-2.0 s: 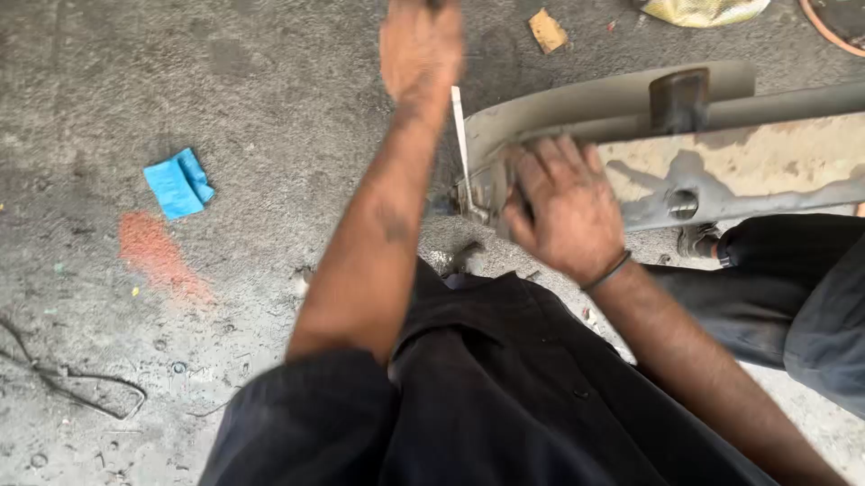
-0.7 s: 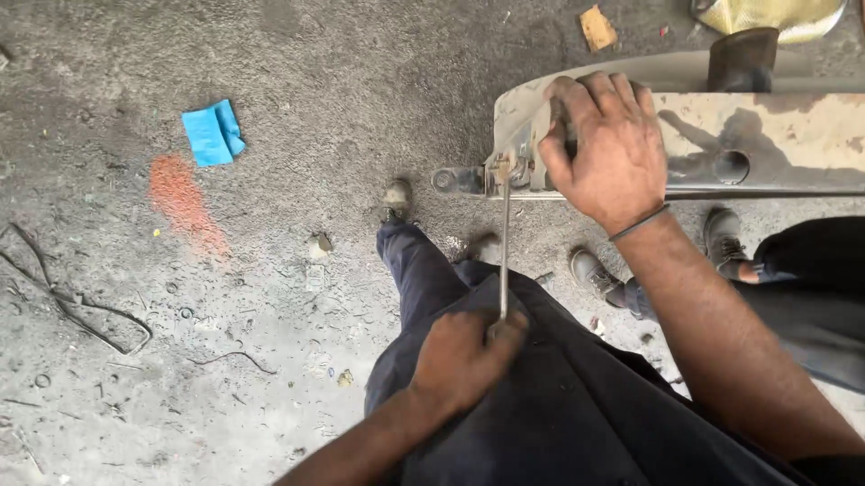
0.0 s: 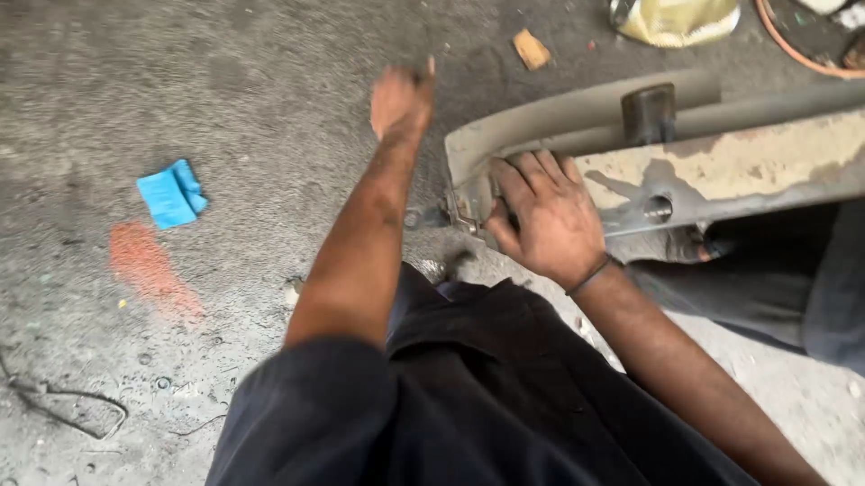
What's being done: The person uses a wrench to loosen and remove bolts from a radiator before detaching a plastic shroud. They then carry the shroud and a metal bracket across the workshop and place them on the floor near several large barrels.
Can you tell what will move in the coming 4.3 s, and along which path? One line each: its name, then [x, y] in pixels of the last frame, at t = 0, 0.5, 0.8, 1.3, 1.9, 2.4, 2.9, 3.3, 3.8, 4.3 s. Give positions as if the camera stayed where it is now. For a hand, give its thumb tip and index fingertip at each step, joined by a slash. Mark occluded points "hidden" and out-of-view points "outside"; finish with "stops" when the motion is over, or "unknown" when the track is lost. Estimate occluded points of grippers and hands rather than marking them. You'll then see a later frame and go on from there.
silver offset ring wrench: [452, 259] [440, 234] [491, 264] [466, 276] [431, 235] [467, 234] [465, 221] [446, 222] [466, 227] [468, 223]
left hand: [433, 65]/[417, 83] [439, 232]/[430, 245] [505, 293]/[499, 297] [450, 238]/[476, 271] [447, 229]/[446, 240] [464, 240]/[469, 215] [472, 214]/[475, 213] [439, 226]/[447, 221] [467, 226]/[470, 226] [467, 218]/[479, 234]
right hand: [497, 215]/[498, 161] [494, 199]/[490, 154] [493, 203]/[493, 155] [493, 210]/[492, 164] [496, 203]/[492, 163] [525, 177]/[537, 128] [526, 172]/[530, 150] [525, 172]/[529, 153] [516, 178]/[532, 157] [516, 175]/[531, 155]

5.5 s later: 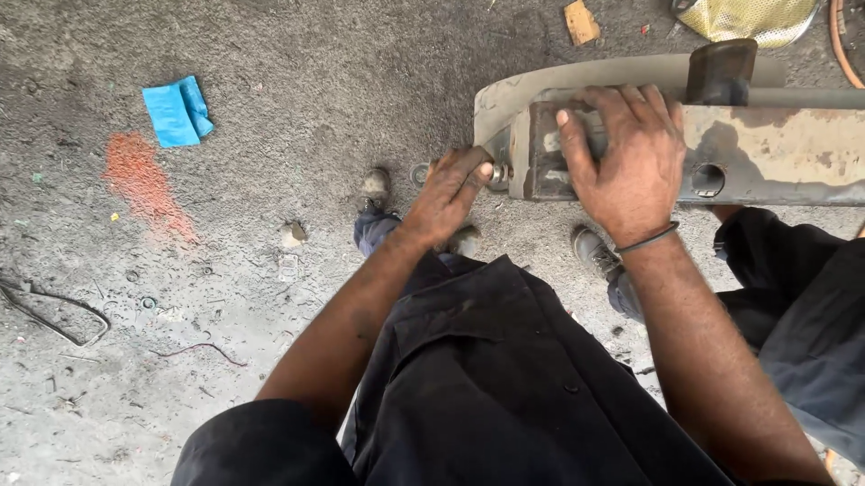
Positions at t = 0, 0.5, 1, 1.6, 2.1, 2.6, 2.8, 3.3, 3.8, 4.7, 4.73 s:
silver offset ring wrench: [492, 173] [468, 164] [490, 226] [485, 172] [466, 159] [491, 171] [473, 243] [468, 169] [497, 250] [490, 177] [469, 231]
left hand: [488, 168]/[490, 163] [492, 168]/[496, 164] [489, 166]/[497, 187] [469, 162]/[474, 158] [486, 165]/[493, 160] [490, 169]/[501, 174] [489, 169]/[497, 183] [488, 167]/[491, 166] [489, 166]/[499, 191] [493, 162]/[499, 180] [492, 162]/[499, 182]

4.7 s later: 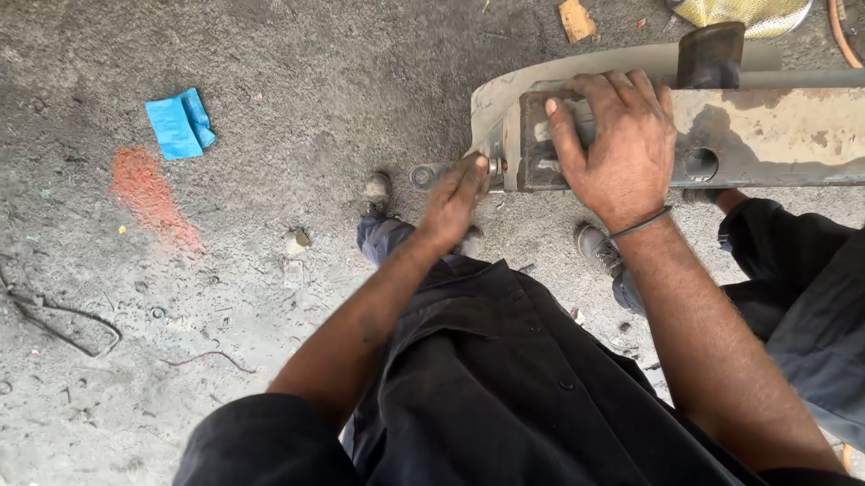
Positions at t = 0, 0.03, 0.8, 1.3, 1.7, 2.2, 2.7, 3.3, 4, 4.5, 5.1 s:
silver offset ring wrench: [484, 175] [465, 230] [458, 156] [478, 245] [456, 188] [484, 168] [463, 176] [405, 198] [424, 194] [413, 217] [414, 201]
left hand: [486, 161]/[494, 178] [485, 161]/[493, 181] [480, 166]/[485, 154] [484, 163]/[490, 186] [478, 165]/[478, 156] [486, 161]/[497, 164] [449, 136]/[464, 165] [499, 167]/[493, 162] [499, 153]/[498, 161] [494, 144]/[491, 186] [496, 150]/[498, 179]

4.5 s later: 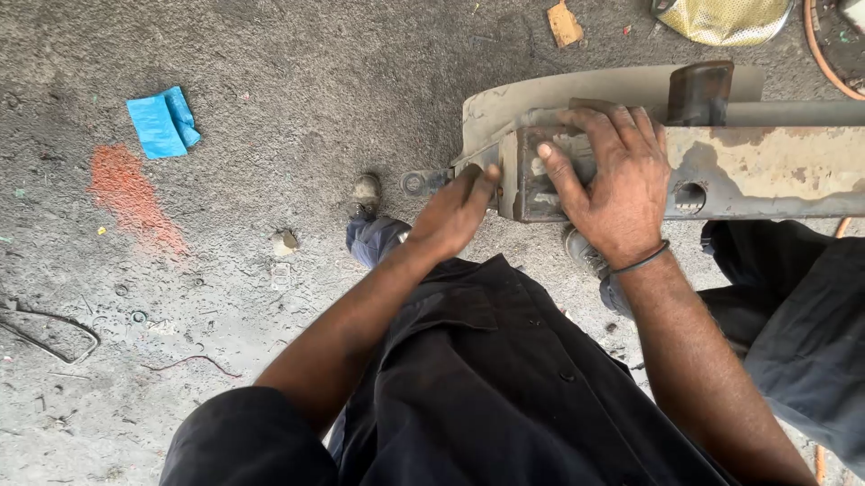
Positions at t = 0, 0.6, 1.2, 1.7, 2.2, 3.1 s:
silver offset ring wrench: [406, 236] [407, 221] [409, 205] [460, 234] [452, 220] [436, 192]
radiator with plastic shroud: [714, 112] [714, 112] [714, 112] [714, 112] [688, 122] [678, 132]
worn beige metal bracket: [724, 173] [724, 173] [724, 173] [725, 172] [718, 180] [718, 195]
left hand: [487, 166]/[483, 206] [489, 174]/[489, 197] [492, 185]/[486, 181] [468, 168]/[475, 180] [485, 138]/[479, 139] [486, 147]/[479, 152]
right hand: [539, 149]/[567, 122] [543, 144]/[574, 123] [544, 148]/[570, 124] [536, 251]/[540, 119] [543, 239]/[541, 129] [559, 251]/[552, 149]

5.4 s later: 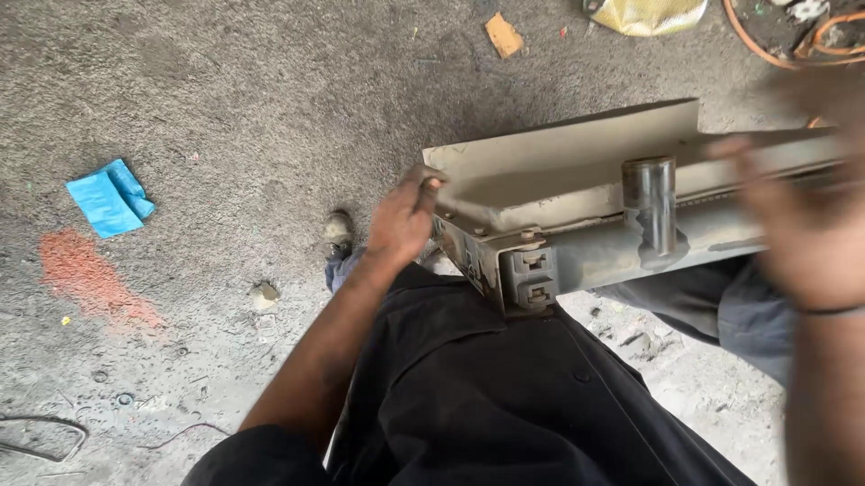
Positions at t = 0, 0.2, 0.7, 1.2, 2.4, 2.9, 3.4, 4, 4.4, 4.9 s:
radiator with plastic shroud: [683, 216] [704, 194] [712, 198] [732, 203] [754, 189] [747, 185] [729, 199] [657, 201] [666, 206] [681, 200]
left hand: [436, 181]/[443, 180] [505, 193]/[506, 173] [550, 212]/[536, 194] [528, 222]/[528, 200] [528, 225]/[529, 208] [527, 221]/[530, 207] [523, 228]/[528, 213] [515, 221]/[520, 205] stops
right hand: [688, 201]/[700, 154] [555, 210]/[559, 166] [581, 211]/[583, 191] [862, 167]/[850, 153] [864, 194]/outside [801, 236]/[802, 241] [790, 265]/[795, 258] [425, 290]/[435, 271] [412, 272]/[417, 271] [517, 326]/[528, 319]

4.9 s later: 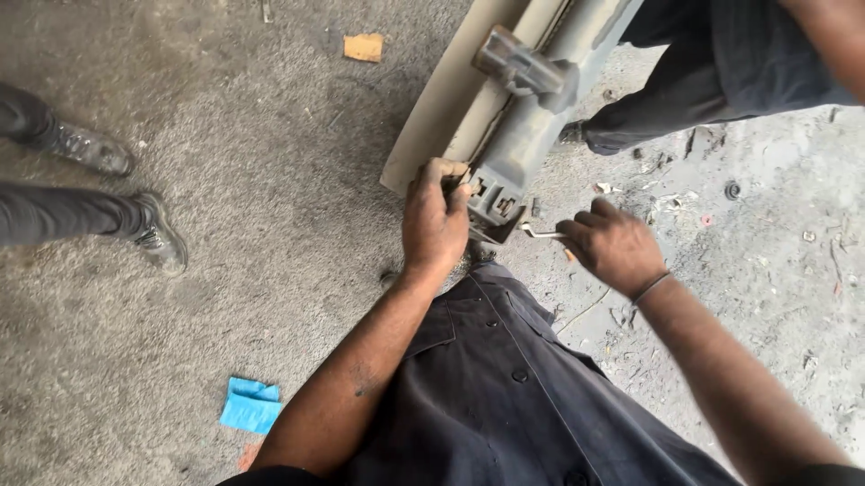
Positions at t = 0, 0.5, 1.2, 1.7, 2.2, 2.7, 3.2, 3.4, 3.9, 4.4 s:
silver offset ring wrench: [574, 236] [597, 171] [614, 158] [615, 156] [614, 164] [525, 221] [484, 278] [477, 282] [488, 203] [447, 252]
radiator with plastic shroud: [547, 68] [563, 40] [574, 36] [559, 54] [551, 75] [529, 72] [510, 103] [523, 112] [490, 105] [491, 104]
left hand: [472, 188]/[463, 172] [466, 187]/[460, 173] [526, 232]/[452, 172] [519, 229]/[452, 168] [510, 234]/[447, 170] [515, 195]/[446, 114] [504, 197]/[451, 118] [517, 201]/[463, 123] [476, 173]/[427, 110] [461, 138]/[431, 106]
right hand: [557, 244]/[562, 229] [575, 197]/[579, 183] [635, 111]/[628, 115] [718, 20]/[696, 77] [736, 41]/[709, 103] [539, 264]/[539, 292] [420, 402]/[433, 387] [411, 405]/[412, 383] [493, 202]/[477, 201] [445, 321]/[426, 291]

